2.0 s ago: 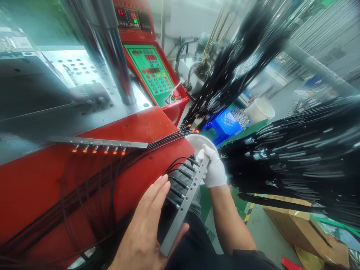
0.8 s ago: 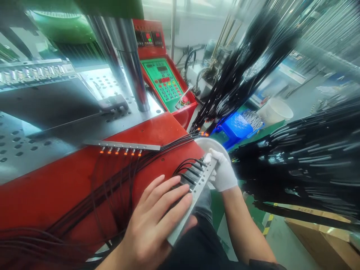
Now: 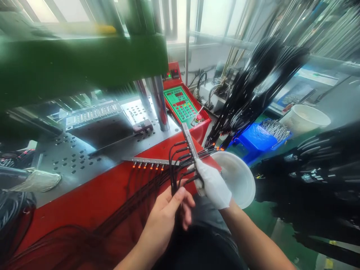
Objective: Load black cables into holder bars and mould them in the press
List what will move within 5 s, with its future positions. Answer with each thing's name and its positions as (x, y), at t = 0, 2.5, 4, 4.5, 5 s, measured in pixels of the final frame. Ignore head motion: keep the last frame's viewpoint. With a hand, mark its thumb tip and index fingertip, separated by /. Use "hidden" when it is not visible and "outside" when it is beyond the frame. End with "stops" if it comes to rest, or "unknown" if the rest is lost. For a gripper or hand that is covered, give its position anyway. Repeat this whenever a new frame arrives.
metal holder bar with pins: (193, 152) (142, 149) stops
metal holder bar with pins: (152, 160) (152, 160) hidden hidden (100, 120)
bunch of black cables with orange tips: (135, 204) (135, 204) hidden hidden (105, 171)
left hand: (184, 187)/(191, 190) (58, 194)/(70, 194) unknown
right hand: (199, 159)/(190, 171) (145, 154)/(150, 149) unknown

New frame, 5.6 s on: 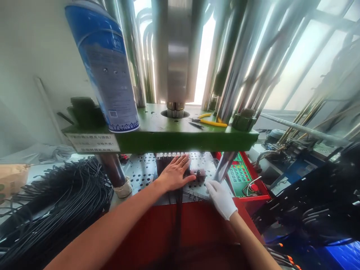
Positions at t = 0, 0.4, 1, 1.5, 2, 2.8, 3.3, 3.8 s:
bunch of black cables with orange tips: (178, 210) (181, 210) (179, 215) (179, 215) (179, 216) (178, 217) stops
left hand: (192, 177)/(192, 160) (189, 165)/(188, 156) (189, 166)/(186, 162) (185, 166)/(182, 161) (181, 166)/(178, 160) (174, 165)/(170, 162) (170, 165)/(166, 162) (168, 165)/(165, 161)
right hand: (208, 183)/(206, 185) (208, 185)/(205, 187) (207, 187)/(205, 189) (203, 191)/(202, 188) (198, 204)/(196, 196) (196, 206)/(195, 200) stops

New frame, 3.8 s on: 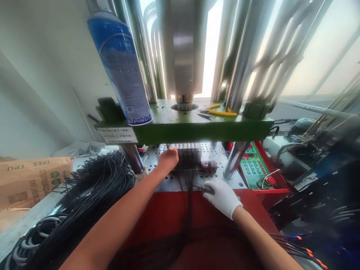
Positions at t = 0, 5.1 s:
metal holder bar with pins: (207, 189) (221, 191)
bunch of black cables with orange tips: (190, 202) (192, 211)
left hand: (180, 156)/(177, 152) outside
right hand: (206, 193)/(206, 189) outside

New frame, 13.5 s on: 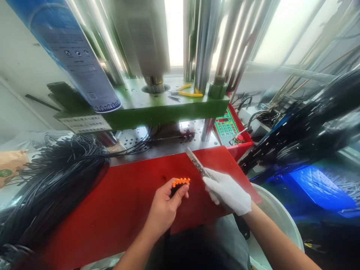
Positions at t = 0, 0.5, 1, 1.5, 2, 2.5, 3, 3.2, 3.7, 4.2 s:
metal holder bar with pins: (206, 175) (199, 166) (196, 167) (196, 167) (197, 168) (192, 168) (192, 170) (188, 171) (188, 171) (201, 178)
bunch of black cables with orange tips: (178, 189) (186, 200) (188, 202) (189, 202) (185, 197) (188, 200) (186, 199) (185, 200) (189, 202) (187, 208)
left hand: (186, 187)/(185, 195) (193, 199)/(192, 212) (194, 201)/(192, 214) (197, 201)/(198, 211) (185, 192)/(189, 195) (188, 197)/(184, 209) (185, 194)/(185, 204) (187, 196)/(187, 205) (190, 198)/(193, 201) unknown
right hand: (205, 176)/(203, 182) (204, 172)/(197, 159) (203, 176)/(194, 163) (201, 177)/(195, 163) (204, 176)/(195, 164) (199, 179)/(190, 165) (201, 183)/(192, 167) (199, 184)/(190, 168) (199, 184)/(191, 169) (201, 193)/(196, 188)

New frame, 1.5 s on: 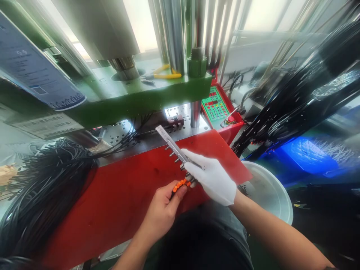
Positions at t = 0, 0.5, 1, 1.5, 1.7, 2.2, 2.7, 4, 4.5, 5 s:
metal holder bar with pins: (181, 156) (182, 156) (176, 157) (176, 159) (173, 161) (173, 161) (187, 166) (190, 170) (186, 168) (185, 168)
bunch of black cables with orange tips: (178, 191) (172, 187) (175, 190) (173, 189) (173, 189) (177, 191) (174, 198) (178, 201) stops
left hand: (186, 188)/(188, 197) (172, 182)/(178, 184) (176, 186)/(174, 198) (173, 184)/(175, 193) (174, 185)/(177, 193) (179, 187)/(183, 188) unknown
right hand: (187, 165)/(181, 152) (188, 163)/(181, 153) (184, 167)/(175, 155) (186, 171)/(177, 157) (185, 172)/(175, 158) (184, 172)/(176, 159) (187, 181)/(182, 176) (184, 183)/(181, 176) (183, 187)/(176, 166) (182, 189)/(175, 176)

